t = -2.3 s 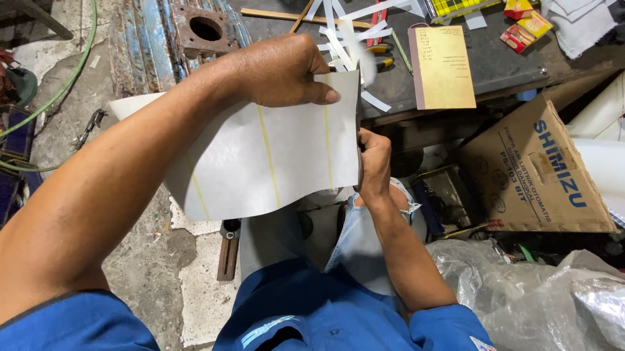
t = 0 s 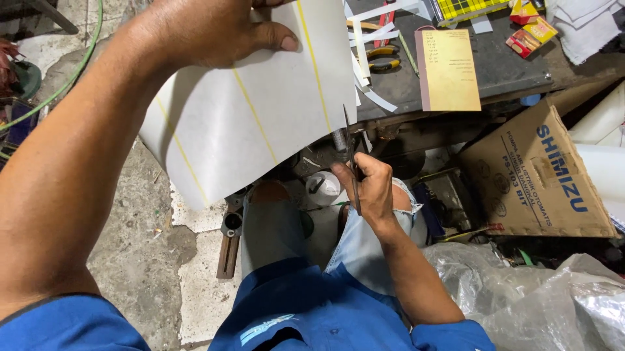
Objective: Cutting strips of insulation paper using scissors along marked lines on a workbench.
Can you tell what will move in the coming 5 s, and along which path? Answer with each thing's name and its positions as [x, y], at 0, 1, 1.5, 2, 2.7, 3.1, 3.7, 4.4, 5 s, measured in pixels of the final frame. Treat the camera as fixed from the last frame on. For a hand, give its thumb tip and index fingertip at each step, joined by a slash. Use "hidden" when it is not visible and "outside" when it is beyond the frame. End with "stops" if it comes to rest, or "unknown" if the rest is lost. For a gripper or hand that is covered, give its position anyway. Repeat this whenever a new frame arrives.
white insulation paper sheet with yellow lines: [249, 102] [256, 114] [259, 119] [261, 125] [265, 136] [265, 134] [264, 136] [264, 140] [266, 142]
dark metal scissors: [352, 161] [354, 158] [355, 154] [355, 147] [356, 145] [358, 142] [357, 135] [355, 128] [359, 123]
left hand: [294, 44]/[279, 17] [301, 61]/[270, 39] [306, 69]/[293, 54] [306, 74]/[295, 59] [320, 74]/[275, 61] [318, 75]/[277, 63] [320, 77]/[274, 60] [322, 82]/[281, 71] [328, 88]/[297, 80]
right hand: [332, 166]/[364, 183] [335, 161]/[365, 180] [337, 154]/[363, 176] [341, 150]/[368, 172] [338, 147]/[363, 168] [344, 150]/[362, 165] [354, 157]/[363, 161] [342, 138]/[357, 155] [345, 138]/[362, 150]

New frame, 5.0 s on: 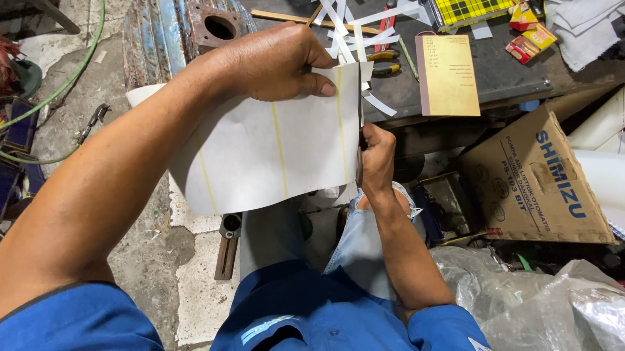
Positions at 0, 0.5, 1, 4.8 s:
dark metal scissors: [360, 127] [361, 126] [369, 132] [336, 166]
right hand: [346, 141]/[363, 153] [344, 147]/[356, 158] [351, 133]/[350, 156] [318, 171]/[348, 191]

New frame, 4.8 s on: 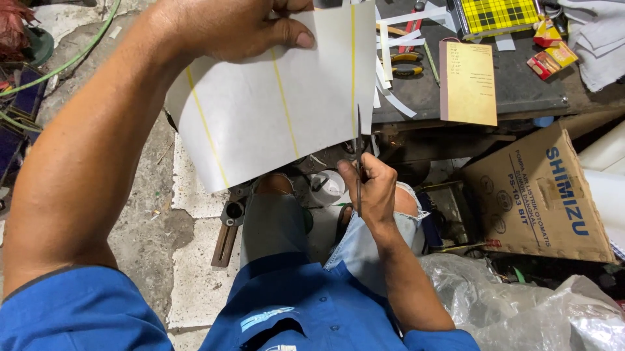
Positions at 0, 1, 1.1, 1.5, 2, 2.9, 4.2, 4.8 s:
white insulation paper sheet with yellow lines: hidden [279, 96] [279, 97] [281, 97] [281, 97] [284, 112] [288, 121] [291, 128]
dark metal scissors: [358, 159] [364, 148] [364, 148] [365, 149] [365, 148] [366, 142] [369, 136] [372, 131]
right hand: [341, 162]/[367, 185] [343, 150]/[372, 175] [344, 150]/[370, 174] [345, 150]/[364, 173] [346, 153]/[358, 172] [344, 146]/[369, 167] [359, 151]/[369, 161] [355, 139]/[367, 155]

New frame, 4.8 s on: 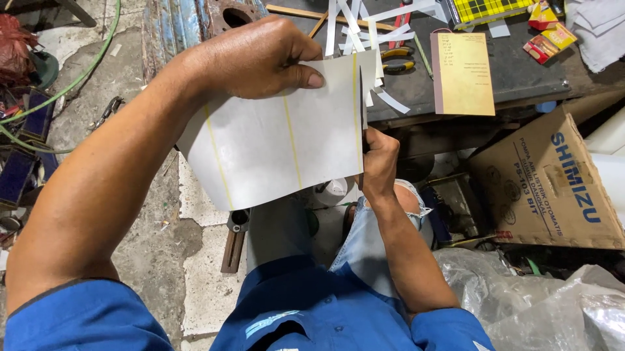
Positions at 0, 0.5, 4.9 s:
white insulation paper sheet with yellow lines: [278, 135] [278, 136] [262, 97]
dark metal scissors: [363, 131] [365, 124] [354, 158]
left hand: [323, 83]/[283, 73] [327, 83]/[294, 79] [301, 46]/[314, 23]
right hand: [347, 140]/[360, 155] [348, 135]/[359, 150] [334, 161]/[367, 182]

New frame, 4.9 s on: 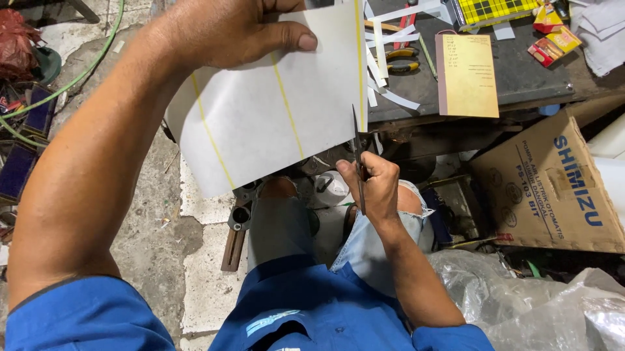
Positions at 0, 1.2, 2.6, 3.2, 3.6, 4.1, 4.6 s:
white insulation paper sheet with yellow lines: [270, 96] [279, 114] [279, 124] [284, 122] [285, 120] [288, 124] [292, 124]
dark metal scissors: [358, 158] [360, 148] [362, 133] [364, 127] [364, 124] [368, 117] [371, 115]
left hand: [310, 46]/[323, 23] [323, 66]/[287, 58] [326, 76]/[297, 68] [332, 67]/[295, 64] [332, 66]/[301, 64] [340, 72]/[291, 54] [346, 76]/[301, 60]
right hand: [339, 161]/[371, 182] [353, 155]/[371, 175] [344, 149]/[352, 159] [349, 138]/[364, 152] [356, 138]/[368, 153] [356, 136]/[366, 147] [358, 131]/[360, 143]

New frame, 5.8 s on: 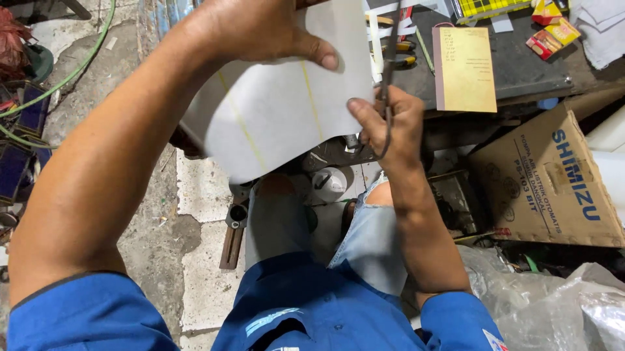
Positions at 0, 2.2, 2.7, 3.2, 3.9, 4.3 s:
white insulation paper sheet with yellow lines: [278, 93] hidden hidden [264, 83] [271, 92] [271, 97]
dark metal scissors: [387, 83] [358, 145] [356, 147] [358, 146] stops
right hand: [352, 101]/[367, 116] [344, 157]/[352, 167] [339, 159]/[364, 173] [340, 154]/[369, 170] [340, 152]/[371, 170] [339, 148]/[369, 169]

